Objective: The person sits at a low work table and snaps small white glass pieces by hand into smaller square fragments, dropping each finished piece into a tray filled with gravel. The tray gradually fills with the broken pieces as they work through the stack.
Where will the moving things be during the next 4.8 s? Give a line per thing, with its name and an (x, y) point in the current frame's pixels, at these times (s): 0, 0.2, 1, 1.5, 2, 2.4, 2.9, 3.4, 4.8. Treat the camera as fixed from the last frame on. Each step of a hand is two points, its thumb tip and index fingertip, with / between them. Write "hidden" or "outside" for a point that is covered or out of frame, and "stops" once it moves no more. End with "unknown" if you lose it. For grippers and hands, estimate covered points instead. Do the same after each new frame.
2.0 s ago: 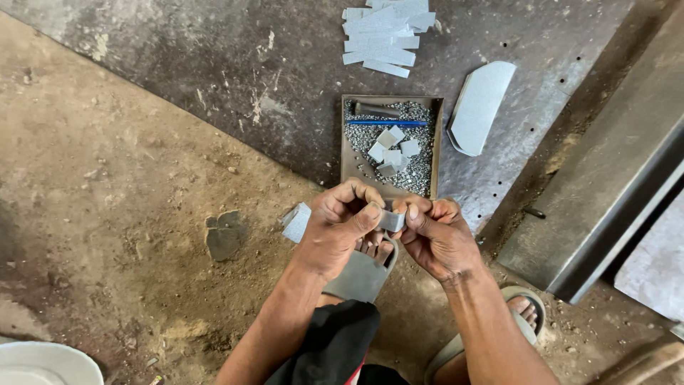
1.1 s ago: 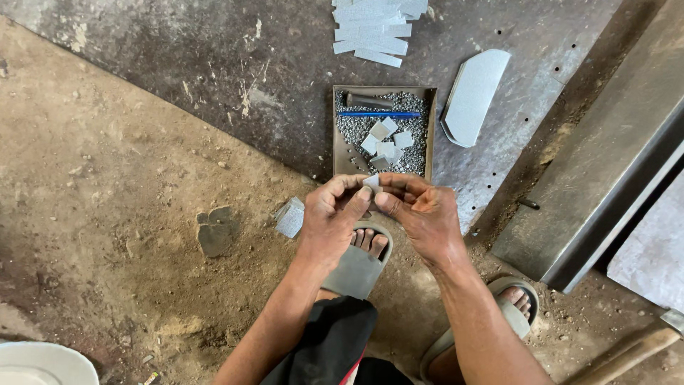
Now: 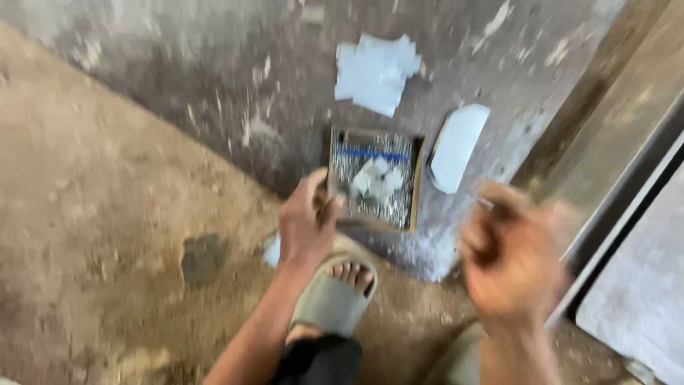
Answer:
small pale gray strip: hidden hidden (274, 242) (326, 239) (363, 232) (367, 237) (375, 266) (369, 233) (384, 200)
left hand: (337, 201)/(325, 178) (300, 211)/(294, 198) (275, 255)/(260, 240) (313, 248)/(316, 235) (347, 230)/(349, 228) (349, 234)/(354, 233) (360, 253)/(358, 242) (359, 230)/(362, 217) (284, 256)/(268, 242)
right hand: (572, 213)/(481, 194) outside/(605, 199) (459, 212)/(454, 211) (362, 243)/(358, 235) (385, 231)/(374, 231) (387, 235)/(375, 230) (385, 249)/(372, 252) (374, 235)/(368, 228) (382, 218)/(386, 213)

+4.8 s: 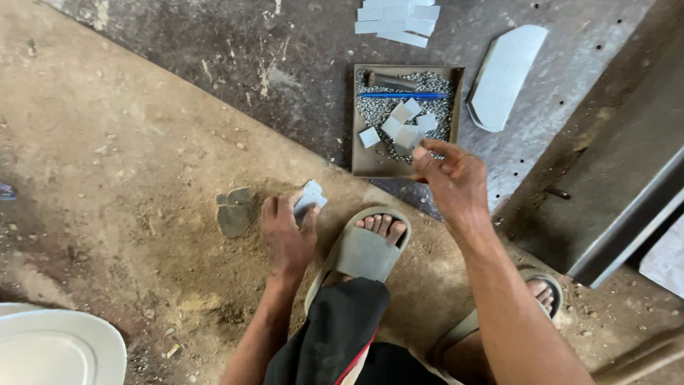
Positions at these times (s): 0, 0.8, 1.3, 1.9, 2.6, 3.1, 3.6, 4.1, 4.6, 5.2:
small pale gray strip: (306, 201) (384, 182) (390, 187) (394, 220) (390, 176) (393, 184) (414, 128) stops
small pale gray strip: hidden hidden hidden hidden hidden hidden (303, 207) (385, 183) (393, 185) (397, 205)
left hand: (315, 207)/(298, 194) (370, 186)/(370, 169) (375, 185)/(378, 181) (381, 200)/(381, 185) (387, 183)/(388, 178) (372, 193)/(363, 175) (302, 214)/(292, 213) (373, 189)/(374, 183) (373, 180)/(382, 179) (376, 194)/(383, 187)
right hand: (415, 163)/(420, 158) (397, 184)/(392, 183) (411, 184)/(401, 180) (406, 199)/(397, 200) (394, 187)/(395, 176) (407, 179)/(406, 175) (424, 164)/(433, 147) (403, 185)/(399, 178) (414, 186)/(401, 181) (416, 198)/(408, 196)

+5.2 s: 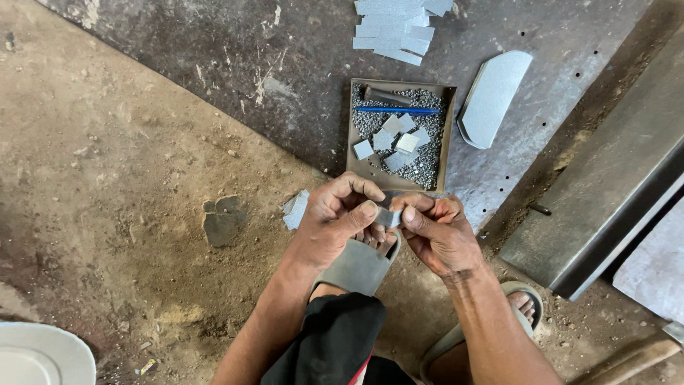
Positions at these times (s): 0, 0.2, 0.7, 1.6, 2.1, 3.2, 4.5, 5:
small pale gray strip: (389, 218) (391, 243) (386, 187) (383, 203) (389, 162) stops
small pale gray strip: hidden hidden hidden hidden (291, 213) (392, 194) (389, 194) (385, 188)
left hand: (370, 207)/(376, 200) (375, 225)/(374, 211) (382, 195)/(384, 186) (367, 206)/(364, 195) (292, 224)/(282, 216) (372, 193)/(376, 192) (377, 195)/(377, 182) (380, 197)/(381, 191)
right hand: (408, 212)/(400, 210) (404, 228)/(400, 228) (394, 200)/(394, 183) (393, 200)/(391, 197) (413, 182)/(429, 162) (405, 193)/(396, 192) (398, 201)/(391, 192) (390, 202)/(389, 190)

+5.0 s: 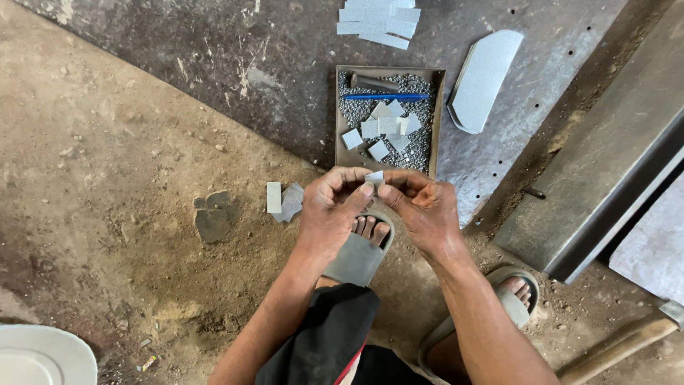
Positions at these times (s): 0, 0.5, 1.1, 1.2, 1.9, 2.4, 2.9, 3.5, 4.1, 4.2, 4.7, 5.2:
small pale gray strip: (374, 178) (375, 187) (406, 152) stops
small pale gray strip: (274, 197) (274, 197) (274, 197) (274, 192) (265, 208) (372, 189) (368, 192) (369, 224) (369, 177) (370, 178) (373, 186) (391, 146)
left hand: (369, 187)/(370, 180) (367, 193)/(366, 182) (272, 202)/(260, 205) (272, 202)/(260, 203) (265, 207)/(258, 210) (357, 194)/(354, 177) (353, 194)/(355, 189) (357, 214)/(347, 198) (365, 184)/(368, 174) (366, 185)/(367, 176) (370, 191)/(369, 186) (277, 213)/(266, 206)
right hand: (380, 191)/(379, 179) (388, 184)/(387, 182) (409, 171)/(412, 159) (406, 175)/(407, 165) (385, 186)/(381, 182) (389, 183)/(382, 184) (390, 191)/(378, 187) (383, 211)/(376, 216) (374, 193)/(377, 174) (373, 193)/(372, 180) (377, 190)/(377, 189) (397, 170)/(406, 154)

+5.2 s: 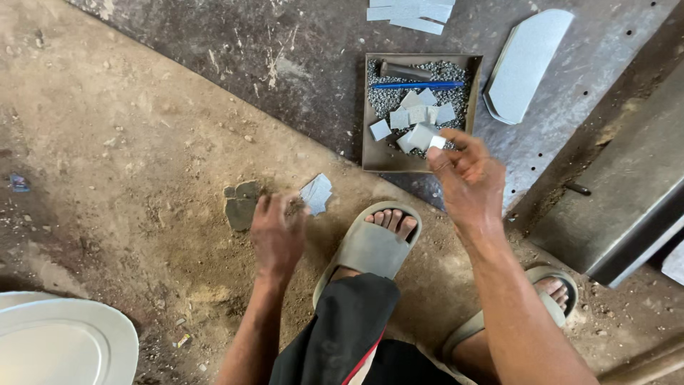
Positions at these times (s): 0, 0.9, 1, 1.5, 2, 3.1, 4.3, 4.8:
small pale gray strip: hidden (396, 185) (394, 186) (395, 196) (406, 224) (401, 180) (420, 154) (420, 154)
small pale gray strip: hidden hidden hidden hidden hidden hidden (353, 191) (398, 184)
left hand: (303, 204)/(292, 197) (382, 186)/(384, 185) (378, 185)/(383, 184) (378, 191)/(385, 192) (390, 205)/(390, 189) (396, 183)/(395, 179) (335, 197)/(335, 195) (382, 183)/(384, 176)
right hand: (427, 162)/(437, 146) (407, 184)/(399, 179) (408, 186)/(399, 181) (414, 195)/(403, 190) (413, 208)/(402, 206) (404, 184)/(404, 180) (396, 191)/(393, 185) (417, 182)/(405, 178)

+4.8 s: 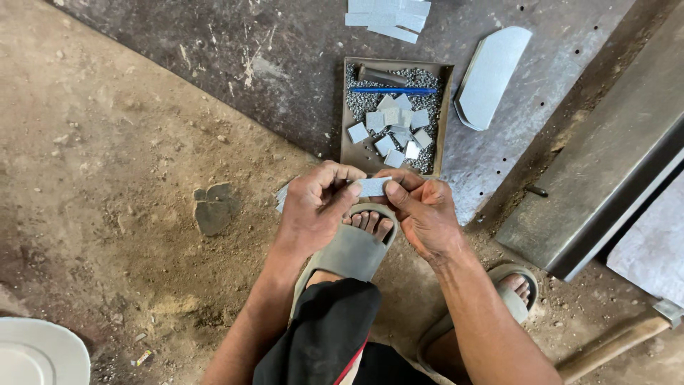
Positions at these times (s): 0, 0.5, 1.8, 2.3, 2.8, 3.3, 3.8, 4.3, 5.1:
small pale gray strip: (373, 187) (369, 188) (372, 177) (376, 184) (393, 157) stops
small pale gray strip: hidden hidden hidden hidden hidden (278, 206) (285, 191) (377, 181) (380, 214)
left hand: (357, 186)/(359, 180) (352, 183)/(356, 179) (367, 186)/(367, 177) (371, 190)/(369, 184) (290, 203)/(275, 193) (269, 208)/(270, 209) (283, 194)/(283, 191) (362, 182)/(364, 181) (365, 204)/(368, 191)
right hand: (391, 186)/(379, 182) (389, 188)/(377, 182) (375, 191)/(375, 175) (378, 187)/(378, 184) (395, 170)/(407, 154) (403, 173)/(405, 162) (375, 191)/(374, 183) (387, 182)/(379, 179) (395, 203)/(387, 205)

